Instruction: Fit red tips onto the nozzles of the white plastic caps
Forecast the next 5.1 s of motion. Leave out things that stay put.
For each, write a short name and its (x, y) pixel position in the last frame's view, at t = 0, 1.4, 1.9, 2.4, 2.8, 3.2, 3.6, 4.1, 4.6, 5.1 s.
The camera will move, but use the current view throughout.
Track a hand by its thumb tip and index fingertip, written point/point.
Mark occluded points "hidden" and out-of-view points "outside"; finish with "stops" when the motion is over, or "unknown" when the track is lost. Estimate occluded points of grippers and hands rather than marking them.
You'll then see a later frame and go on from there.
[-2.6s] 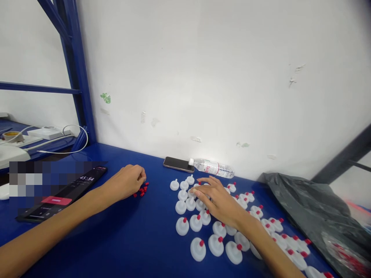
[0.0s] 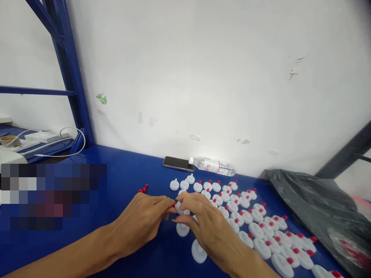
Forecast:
white plastic nozzle cap: (183, 208) (188, 214) (186, 230) (186, 212) (205, 185) (196, 188) (194, 193) hidden hidden hidden
white plastic nozzle cap: (190, 204) (190, 204) (190, 204) (190, 204) (190, 204) (190, 204) (190, 204) (191, 200) (184, 205) (182, 203)
small red tip: (174, 206) (176, 212) (176, 210) (176, 208) (199, 182) (197, 185) (196, 188) hidden hidden hidden
left hand: (160, 205)/(172, 215) (173, 211)/(170, 224) (162, 222)/(173, 235) (174, 211)/(174, 219) (156, 175)/(158, 157) (149, 174)/(147, 178) (151, 185)/(147, 182) (154, 176)/(154, 179) (179, 193)/(178, 196) (175, 198)/(176, 201)
right hand: (181, 218)/(176, 211) (173, 235)/(178, 203) (170, 247)/(175, 216) (176, 221)/(177, 203) (198, 184)/(197, 184) (197, 185)/(194, 184) (197, 189)/(193, 189) (194, 197)/(193, 199) (178, 215)/(182, 201) (182, 211)/(177, 195)

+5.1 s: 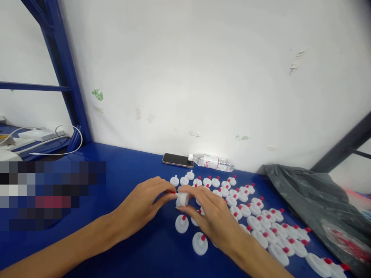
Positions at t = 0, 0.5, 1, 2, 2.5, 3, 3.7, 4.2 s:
white plastic nozzle cap: (183, 199) (185, 197) (200, 191) hidden hidden hidden hidden hidden
white plastic nozzle cap: (181, 203) (181, 203) (181, 203) (181, 202) (189, 201) (186, 201) (185, 192) (184, 202)
small red tip: (176, 193) (177, 196) (194, 189) hidden hidden hidden hidden hidden
small red tip: hidden hidden hidden hidden hidden (179, 192) (177, 191) (174, 199)
left hand: (175, 194)/(177, 198) (176, 197)/(178, 199) (154, 168)/(153, 173) (147, 184)/(145, 190) (157, 175)/(159, 176) (178, 192)/(181, 196) (178, 192)/(181, 191) (169, 198)/(170, 209)
right hand: (182, 207)/(178, 192) (184, 206)/(179, 191) (195, 190)/(194, 191) (184, 212)/(178, 212) (188, 205)/(184, 203) (185, 209)/(182, 205) (189, 205)/(186, 202) (185, 208)/(187, 211)

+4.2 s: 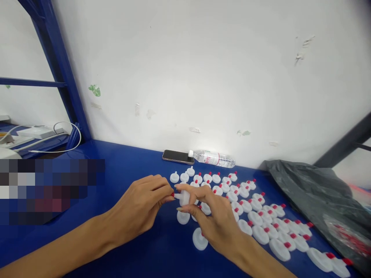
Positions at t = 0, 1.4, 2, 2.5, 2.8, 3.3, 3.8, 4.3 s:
white plastic nozzle cap: (184, 198) (176, 202) (170, 197) (164, 194) stops
small red tip: (173, 195) (167, 198) (167, 192) (167, 188) stops
left hand: (168, 194)/(169, 205) (155, 196)/(163, 208) (166, 197)/(157, 208) (168, 183)/(156, 194) (151, 166)/(152, 150) (150, 182)/(151, 185) (175, 184)/(177, 185) (175, 189)/(179, 185)
right hand: (185, 205)/(187, 207) (177, 205)/(181, 215) (186, 195)/(177, 190) (186, 195)/(180, 187) (187, 196)/(180, 189) (186, 197)/(183, 195) (187, 199)/(184, 198) (187, 201)/(183, 192)

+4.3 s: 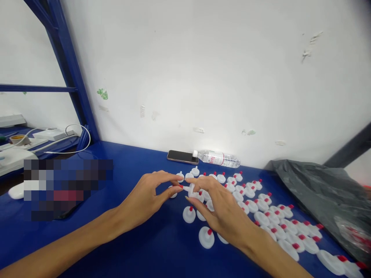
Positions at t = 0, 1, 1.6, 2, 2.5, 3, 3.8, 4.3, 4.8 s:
white plastic nozzle cap: (191, 189) (186, 186) (181, 198) stops
white plastic nozzle cap: (195, 171) (195, 171) (195, 171) (194, 171) (201, 174) (196, 186) (189, 191) (183, 205) (180, 202)
small red tip: hidden hidden hidden hidden hidden (172, 180) (181, 188) (178, 204) (192, 173)
left hand: (181, 188)/(185, 184) (175, 185)/(181, 185) (181, 195)/(190, 192) (150, 168)/(150, 173) (153, 183)/(151, 179) (171, 181)/(177, 179) (182, 189)/(182, 192) (184, 216)/(195, 204) (189, 221)/(194, 204)
right hand: (193, 199)/(190, 191) (191, 192)/(186, 180) (204, 178)/(197, 179) (195, 170)/(190, 171) (201, 178)/(196, 168) (191, 194)/(186, 175) (187, 198)/(183, 180) (185, 208)/(178, 202) (185, 205)/(177, 210)

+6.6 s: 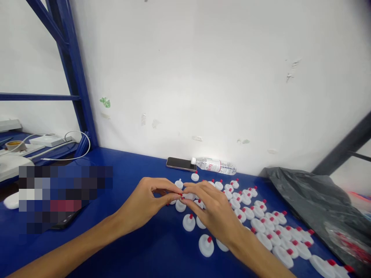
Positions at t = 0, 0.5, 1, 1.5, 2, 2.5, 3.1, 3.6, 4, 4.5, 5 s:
white plastic nozzle cap: (190, 196) (182, 201) (187, 195) (191, 182) stops
white plastic nozzle cap: (179, 184) (179, 184) (179, 184) (179, 184) (182, 179) (189, 195) (187, 200) (179, 203) (191, 189) (188, 193) (188, 193)
small red tip: (183, 195) (181, 207) (184, 199) hidden hidden hidden hidden hidden hidden hidden hidden
small red tip: hidden hidden hidden hidden hidden (179, 191) (185, 188) (189, 186) (192, 185) (189, 187) (189, 187)
left hand: (182, 195)/(185, 196) (186, 217)/(190, 184) (181, 195)/(187, 190) (168, 203)/(167, 194) (168, 190)/(167, 193) (181, 193)/(182, 193) (186, 202)/(186, 175) (188, 214)/(193, 206) (167, 176)/(170, 170) (171, 197)/(161, 179) (168, 197)/(162, 178)
right hand: (183, 201)/(182, 194) (184, 204)/(180, 206) (184, 199)/(181, 200) (188, 179)/(185, 175) (184, 177)/(183, 179) (185, 195)/(182, 194) (184, 199)/(181, 199) (179, 208)/(175, 209) (191, 188)/(188, 187) (224, 162)/(221, 162) (291, 171)/(268, 181)

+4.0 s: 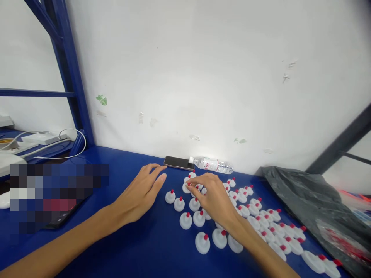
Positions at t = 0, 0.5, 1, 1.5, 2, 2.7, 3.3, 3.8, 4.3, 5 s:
left hand: (164, 175)/(167, 169) (168, 196)/(159, 178) (165, 196)/(159, 177) (164, 195)/(163, 176) (168, 193)/(171, 182) (161, 192)/(167, 179) (160, 193)/(167, 180) (160, 194)/(167, 180) (159, 194)/(166, 180) (160, 194)/(161, 183)
right hand: (188, 186)/(185, 186) (221, 161)/(218, 161) (286, 170)/(264, 180) (285, 165)/(261, 170) (267, 168)/(244, 176) (250, 181)/(249, 179) unknown

